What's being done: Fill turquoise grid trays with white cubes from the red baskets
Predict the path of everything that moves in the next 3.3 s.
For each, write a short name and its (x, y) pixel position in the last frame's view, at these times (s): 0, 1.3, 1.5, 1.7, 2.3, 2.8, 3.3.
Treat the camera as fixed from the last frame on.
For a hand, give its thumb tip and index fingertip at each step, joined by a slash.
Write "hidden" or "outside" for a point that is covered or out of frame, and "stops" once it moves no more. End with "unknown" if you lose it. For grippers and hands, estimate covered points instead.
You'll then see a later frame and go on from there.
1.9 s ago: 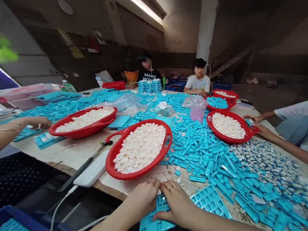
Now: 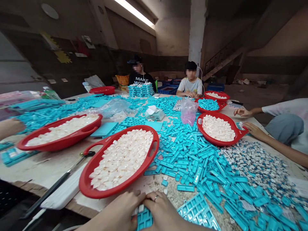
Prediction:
turquoise grid tray: (144, 219) outside (156, 226) (158, 226) (156, 225) (153, 230) outside
left hand: (130, 219)/(143, 206) (149, 230)/(144, 197) (151, 229)/(146, 195) (153, 227)/(146, 195) (152, 229)/(148, 194) outside/(147, 204) outside/(131, 216)
right hand: outside/(137, 208) (146, 213)/(144, 209) (145, 220)/(146, 207) (146, 223)/(147, 208) (140, 209)/(139, 199) (166, 190)/(163, 190) (153, 228)/(158, 218)

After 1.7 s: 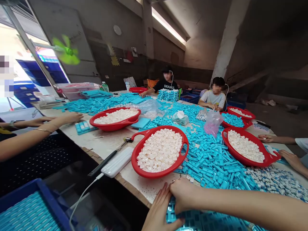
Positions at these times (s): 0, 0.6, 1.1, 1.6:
left hand: (177, 220)/(173, 188) (181, 220)/(177, 186) (182, 220)/(178, 195) (179, 217)/(172, 198)
right hand: (178, 211)/(177, 198) (178, 195)/(174, 188) (196, 188)/(194, 187) (195, 213)/(193, 209)

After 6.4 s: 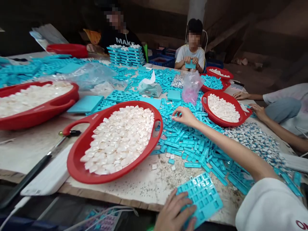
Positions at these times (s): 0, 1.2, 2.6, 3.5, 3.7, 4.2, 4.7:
small white cube: (173, 117) (186, 188) hidden hidden hidden hidden hidden
right hand: (173, 118)/(173, 117) (188, 189)/(185, 186) (199, 183)/(196, 181) (206, 184)/(201, 173) (214, 179)/(208, 175) (216, 196)/(209, 194) (178, 166)/(175, 165)

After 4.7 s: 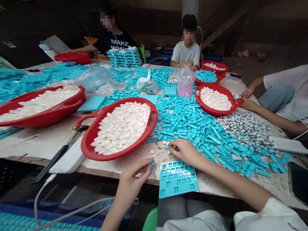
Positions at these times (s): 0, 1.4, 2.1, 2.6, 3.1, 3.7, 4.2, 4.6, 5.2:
small turquoise square cap: (167, 147) (190, 159) (189, 161) hidden hidden hidden hidden hidden hidden
small turquoise square cap: (152, 164) (164, 166) (165, 166) hidden hidden hidden hidden hidden hidden
left hand: (153, 166)/(153, 161) (163, 167)/(167, 165) (164, 167)/(168, 168) (164, 168)/(168, 166) (164, 166)/(167, 165) stops
right hand: (171, 151)/(169, 149) (190, 161)/(188, 160) (191, 163)/(188, 162) (191, 163)/(191, 165) (193, 161)/(192, 166) (195, 161)/(192, 167) (194, 163)/(191, 167) (194, 164)/(191, 166) (196, 166)/(190, 165)

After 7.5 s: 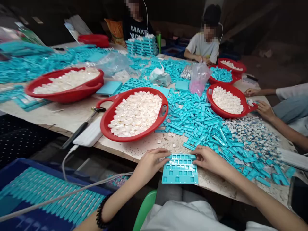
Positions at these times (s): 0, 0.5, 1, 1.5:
turquoise grid tray: (180, 169) (180, 170) (175, 165) (172, 173)
left hand: (170, 157)/(172, 154) (168, 159)/(172, 153) (171, 172)/(170, 155) (168, 179)/(173, 166)
right hand: (194, 160)/(190, 155) (170, 158)/(172, 152) (171, 170)/(170, 159) (175, 177)/(171, 167)

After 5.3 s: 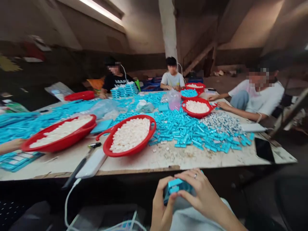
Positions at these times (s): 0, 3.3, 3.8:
turquoise grid tray: (177, 189) (185, 157) (185, 157)

